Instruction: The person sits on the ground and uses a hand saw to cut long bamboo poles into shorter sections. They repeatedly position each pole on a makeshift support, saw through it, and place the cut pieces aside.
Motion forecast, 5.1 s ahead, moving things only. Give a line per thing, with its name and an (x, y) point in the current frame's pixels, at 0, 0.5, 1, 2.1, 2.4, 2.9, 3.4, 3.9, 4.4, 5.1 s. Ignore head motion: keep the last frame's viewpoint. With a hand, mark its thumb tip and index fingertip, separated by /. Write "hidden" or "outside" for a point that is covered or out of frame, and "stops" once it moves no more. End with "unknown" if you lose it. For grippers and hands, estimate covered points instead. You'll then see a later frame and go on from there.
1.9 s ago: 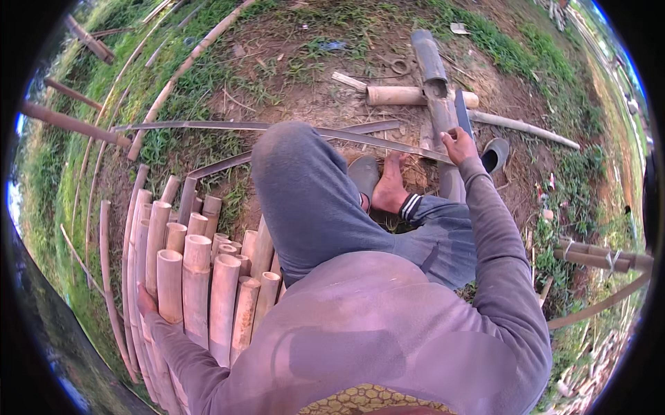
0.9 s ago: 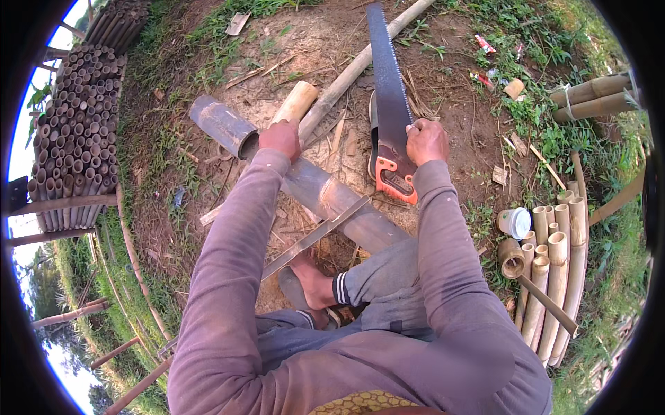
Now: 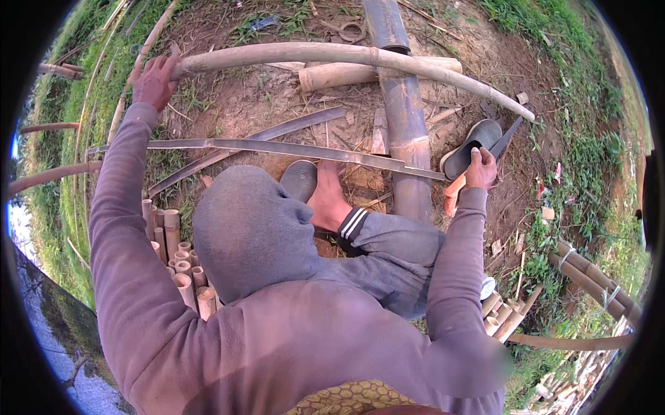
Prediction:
hand saw with orange handle: (495, 151) (495, 151) (495, 151) (495, 151) (495, 151) (495, 151) (495, 151) (490, 158) (491, 159) (476, 113)
long thin grey bamboo pole: (338, 53) (269, 77) (269, 77) (269, 77) (269, 77) (301, 77) (335, 82) (347, 66) (360, 68) (355, 65)
split bamboo measuring strip: (249, 140) (217, 157) (225, 139) (211, 109) (210, 105) (250, 82) (289, 76) (318, 61) (334, 57) (314, 59)
left hand: (174, 78)/(173, 53) (264, 141)/(259, 130) (276, 126)/(281, 118) (229, 107)/(227, 100) (228, 107)/(226, 97) (251, 102)/(248, 74) (274, 93)/(274, 75) (307, 78)/(309, 62) (320, 73)/(323, 56) (321, 72)/(325, 57)
right hand: (475, 148)/(480, 148) (405, 148)/(408, 133) (334, 116)/(329, 96) (299, 105)/(282, 82) (291, 98)/(278, 77) (300, 82)/(293, 66) (457, 147)/(469, 145) (433, 176)/(449, 168) (452, 179)/(467, 190) (470, 173)/(480, 169)

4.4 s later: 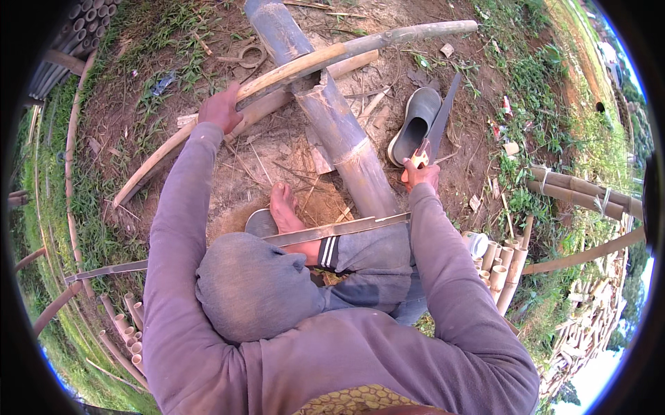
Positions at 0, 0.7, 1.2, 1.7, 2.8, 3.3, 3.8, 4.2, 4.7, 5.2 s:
hand saw with orange handle: (437, 127) (378, 118) (343, 126) (331, 136) (243, 127) (282, 69) (306, 88) (156, 77) (151, 93) (154, 91)
long thin grey bamboo pole: (275, 87) (269, 87) (260, 94) (262, 95) (249, 100) (272, 84) (230, 114) stops
split bamboo measuring strip: (244, 92) (224, 103) (216, 110) (215, 111) (209, 118) (184, 192) stops
left hand: (237, 113)/(233, 95) (237, 111)/(236, 94) (238, 113)/(236, 93) (237, 111)/(236, 95) (218, 129)/(206, 111) (274, 103)/(260, 82) (283, 94)/(269, 83) stops
right hand: (407, 161)/(425, 164) (423, 163)/(432, 153) (410, 164)/(415, 155) (415, 166)/(419, 160) (398, 121)/(405, 109) (395, 123)/(405, 103) (415, 161)/(426, 139) (387, 93)/(395, 76) (390, 94)/(398, 78) (396, 99)/(402, 83)

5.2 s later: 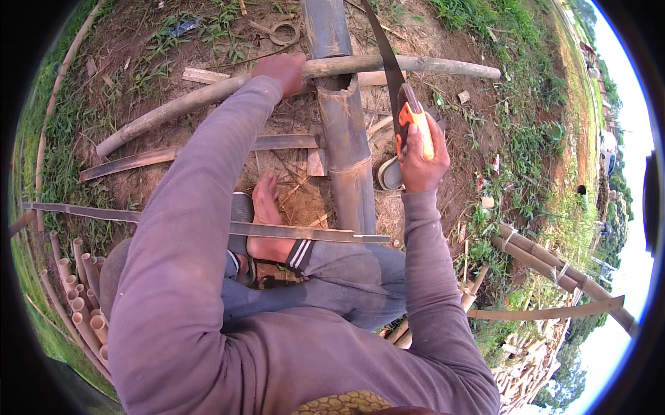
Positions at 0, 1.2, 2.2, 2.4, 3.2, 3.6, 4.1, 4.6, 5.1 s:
hand saw with orange handle: (397, 85) (396, 91) (393, 65) (399, 120) (399, 135) (405, 136) (400, 133) (408, 118) (405, 113)
long thin grey bamboo pole: (235, 84) (232, 87) (233, 87) (227, 89) (210, 92) (230, 86) (210, 90) (229, 83) (226, 85)
right hand: (413, 131)/(423, 117) (416, 139)/(426, 125) (408, 100)/(416, 91) (420, 169)/(429, 152) (411, 208)/(430, 186) (415, 199)/(428, 185) (408, 196)/(418, 184) (427, 175)/(434, 163) (429, 164)/(435, 152)

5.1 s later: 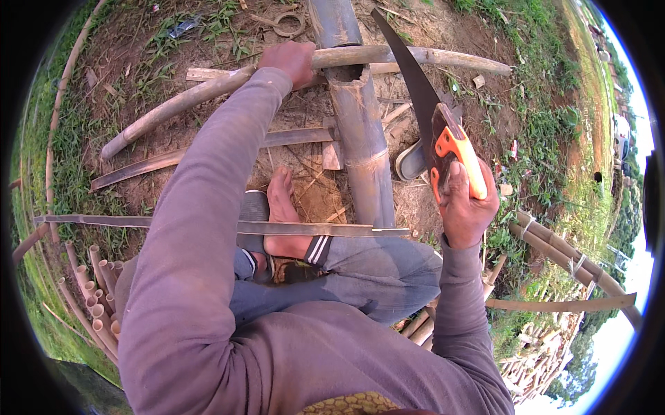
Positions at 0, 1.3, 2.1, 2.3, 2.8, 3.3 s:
hand saw with orange handle: (427, 107) (416, 93) (414, 92) (403, 74) (401, 98) (404, 106)
long thin grey bamboo pole: (237, 79) (229, 84) (223, 87) (223, 85) (238, 77) (292, 74)
left hand: (308, 66)/(307, 56) (308, 75)/(305, 59) (306, 75)/(303, 58) (310, 76)/(307, 60) (306, 74)/(304, 59) (302, 83)/(296, 68)
right hand: (452, 161)/(458, 148) (427, 145)/(436, 134) (426, 147)/(435, 135) (412, 120)/(420, 112) (404, 135)/(420, 122) (469, 78)/(480, 65)

